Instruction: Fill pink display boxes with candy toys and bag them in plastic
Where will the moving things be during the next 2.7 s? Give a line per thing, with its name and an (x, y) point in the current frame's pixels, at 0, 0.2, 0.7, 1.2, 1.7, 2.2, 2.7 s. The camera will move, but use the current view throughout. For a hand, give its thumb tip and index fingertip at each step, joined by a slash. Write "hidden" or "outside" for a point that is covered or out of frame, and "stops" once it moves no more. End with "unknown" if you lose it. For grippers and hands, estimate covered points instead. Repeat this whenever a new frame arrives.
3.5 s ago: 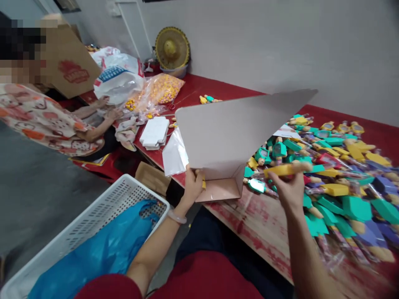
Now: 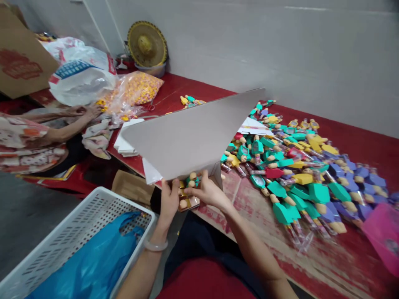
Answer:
cardboard display box with tall header: (190, 156) (175, 160) (209, 156) (212, 155) (215, 152) stops
yellow candy toy: (186, 203) (175, 208) (199, 200) (202, 198) (199, 199) hidden hidden
green candy toy: (193, 177) (179, 182) (203, 178) (207, 176) (206, 176) hidden hidden
green candy toy: (195, 184) (182, 190) (206, 186) (209, 183) (209, 182) hidden hidden
green candy toy: hidden (219, 159) (237, 202) (214, 196) (210, 190) (214, 191) (214, 191)
red candy toy: (274, 174) (274, 174) (274, 174) (274, 174) (274, 174) (268, 170) (223, 188)
left hand: (177, 180)/(174, 179) (163, 185)/(159, 183) (190, 175)/(188, 172) (195, 174)/(192, 172) (194, 173)/(192, 172) (218, 184)/(221, 174) (213, 186)/(216, 173)
right hand: (194, 185)/(200, 177) (226, 158)/(226, 152) (246, 207)/(241, 197) (219, 199)/(222, 198) (209, 191)/(216, 175) (279, 177)/(273, 170) (228, 193)/(224, 188)

